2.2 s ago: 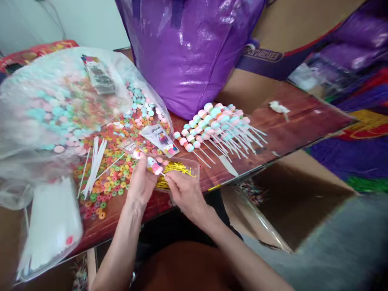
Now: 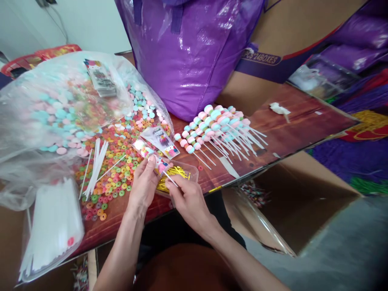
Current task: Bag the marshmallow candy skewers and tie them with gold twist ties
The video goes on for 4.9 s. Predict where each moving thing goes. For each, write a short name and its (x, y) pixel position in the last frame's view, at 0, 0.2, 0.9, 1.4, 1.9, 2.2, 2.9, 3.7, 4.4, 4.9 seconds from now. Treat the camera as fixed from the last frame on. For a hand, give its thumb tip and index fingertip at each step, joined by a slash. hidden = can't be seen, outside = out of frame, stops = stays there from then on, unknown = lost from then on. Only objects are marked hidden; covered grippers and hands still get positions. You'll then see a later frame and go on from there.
pastel marshmallow skewer: (149, 155) (150, 156) (138, 158) (118, 173) (139, 156) (151, 153) (168, 154) (175, 156) (175, 151) (170, 160)
clear printed candy bag: (149, 155) (150, 156) (139, 159) (118, 173) (139, 156) (151, 153) (168, 154) (175, 156) (175, 151) (170, 160)
gold twist tie: hidden hidden hidden hidden hidden (173, 174) (163, 171) (170, 174) (175, 171) (176, 182)
left hand: (157, 155)/(161, 157) (161, 157)/(163, 160) (157, 165)/(159, 163) (133, 195)/(136, 188) (147, 172)/(146, 172) (156, 168)/(154, 172) (164, 169)/(161, 174) (171, 174)/(168, 174) (176, 170)/(175, 169) (176, 173)/(181, 180)
right hand: (168, 181)/(167, 191) (169, 185)/(170, 191) (160, 175)/(159, 181) (142, 203)/(143, 218) (178, 172)/(173, 172) (176, 169)/(173, 173) (167, 173)/(167, 178) (173, 171)/(172, 179) (180, 175)/(173, 177) (187, 180)/(175, 183)

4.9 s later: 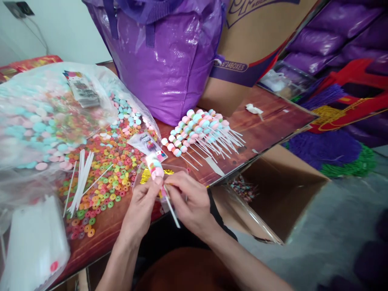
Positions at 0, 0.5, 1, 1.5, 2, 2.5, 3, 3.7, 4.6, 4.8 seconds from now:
pastel marshmallow skewer: (155, 167) (277, 186) hidden hidden hidden hidden hidden hidden hidden hidden
clear printed candy bag: (155, 167) (278, 185) hidden hidden hidden hidden hidden hidden hidden hidden
gold twist tie: (162, 187) (268, 195) hidden hidden hidden hidden hidden hidden hidden hidden
pastel marshmallow skewer: (170, 146) (170, 146) (170, 146) (170, 146) (170, 146) (170, 146) (173, 146) (173, 167) (165, 171) (163, 172)
clear printed candy bag: hidden (148, 146) (151, 149) (158, 165) (158, 170) (153, 166) (140, 158) stops
left hand: (162, 178)/(168, 184) (159, 150)/(155, 145) (161, 151)/(157, 156) (155, 168)/(163, 171) (152, 165)/(155, 170) (144, 160)/(142, 167) (130, 154)/(131, 160) (133, 155)/(134, 162) (146, 158)/(146, 160) (152, 160)/(151, 162)
right hand: (171, 184)/(161, 188) (267, 196)/(262, 196) (183, 169)/(184, 162) (168, 167)/(171, 172) (176, 166)/(183, 182) (183, 156)/(183, 171) (190, 156)/(187, 160) (200, 177)/(194, 179) (188, 180)/(184, 186) (183, 182)/(185, 194)

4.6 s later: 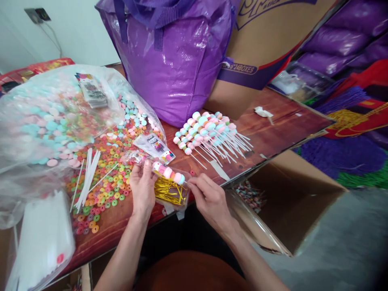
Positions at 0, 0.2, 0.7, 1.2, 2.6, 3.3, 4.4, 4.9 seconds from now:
pastel marshmallow skewer: (168, 173) (166, 173) (166, 172) (162, 168) (156, 165) (128, 173) (134, 163) (136, 159)
clear printed candy bag: (144, 161) (146, 160) (145, 159) (149, 159) (155, 164) (130, 174) (134, 162) (136, 159)
left hand: (150, 159)/(150, 161) (156, 161)/(154, 163) (155, 161)/(154, 161) (161, 162)/(160, 164) (162, 164)/(165, 166) (147, 181)/(150, 177) (141, 179)/(139, 186) (141, 176)/(135, 176)
right hand: (191, 183)/(187, 189) (186, 184)/(187, 196) (182, 185)/(183, 193) (183, 183)/(178, 188) (180, 188)/(182, 200) (153, 188)/(155, 199) (168, 180)/(165, 179) (168, 178)/(166, 182)

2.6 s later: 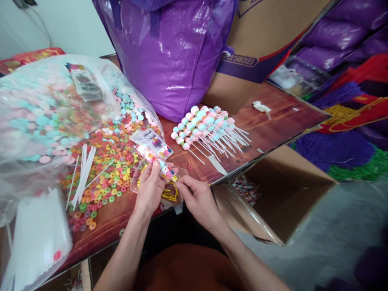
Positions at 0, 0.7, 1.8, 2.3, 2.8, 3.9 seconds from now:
pastel marshmallow skewer: (153, 160) (125, 169) (131, 158) (133, 155) (159, 156) (177, 159)
clear printed candy bag: (153, 159) (126, 170) (131, 157) (133, 154) (159, 155) (177, 159)
gold twist tie: hidden hidden hidden (162, 171) (154, 174) (171, 178)
left hand: (159, 160)/(163, 161) (145, 177)/(148, 172) (138, 174)/(136, 182) (138, 172)/(132, 172) (154, 174)/(150, 174) (172, 179)/(172, 175)
right hand: (178, 183)/(180, 195) (150, 183)/(153, 195) (166, 175)/(163, 175) (166, 174)/(164, 178) (158, 175)/(161, 180) (174, 176)/(173, 179)

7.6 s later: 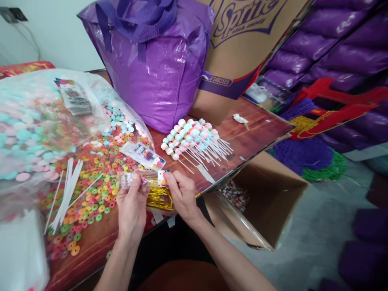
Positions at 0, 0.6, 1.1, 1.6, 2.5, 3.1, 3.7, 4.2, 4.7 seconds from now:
clear printed candy bag: (145, 178) (136, 172) (128, 172) (128, 179) (126, 177) (125, 177) (130, 174) (134, 173) (134, 171)
pastel marshmallow skewer: hidden hidden (166, 168) (161, 189) (162, 179) (159, 182) (152, 181) (148, 182) (144, 177)
left hand: (141, 174)/(137, 178) (127, 166)/(127, 173) (120, 167)/(125, 173) (125, 170)/(126, 174) (120, 170)/(122, 175) (119, 170)/(122, 176) (137, 172)/(137, 172) (141, 174)/(144, 174) (141, 173)/(147, 175)
right hand: (168, 173)/(177, 189) (206, 138)/(202, 142) (193, 181)/(190, 184) (189, 189)/(186, 196) (193, 188)/(190, 191) (190, 193)/(185, 194) (179, 194)/(173, 196) (169, 198)/(170, 209) (164, 194)/(158, 202)

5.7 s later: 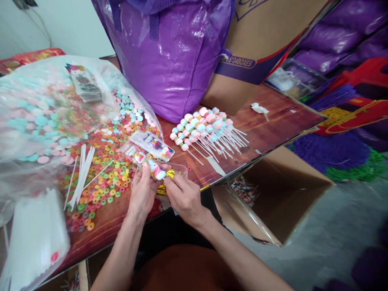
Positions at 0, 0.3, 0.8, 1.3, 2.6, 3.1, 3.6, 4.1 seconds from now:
clear printed candy bag: (141, 158) (138, 156) (138, 159) (138, 159) (139, 159) (138, 157) (143, 159) (111, 172)
pastel marshmallow skewer: (149, 165) (147, 163) (146, 165) (146, 163) (146, 165) (143, 162) (142, 159) (112, 173)
left hand: (148, 160)/(158, 163) (141, 158)/(152, 158) (140, 158)/(152, 160) (145, 161)/(156, 162) (151, 163)/(153, 162) (147, 161)/(151, 162) (156, 168)/(162, 166) (132, 195)/(136, 189)
right hand: (170, 181)/(164, 185) (167, 182)/(161, 186) (166, 179)/(161, 186) (167, 180)/(159, 177) (168, 178)/(159, 172) (167, 185)/(166, 195) (164, 182)/(165, 196) (140, 186)/(143, 204)

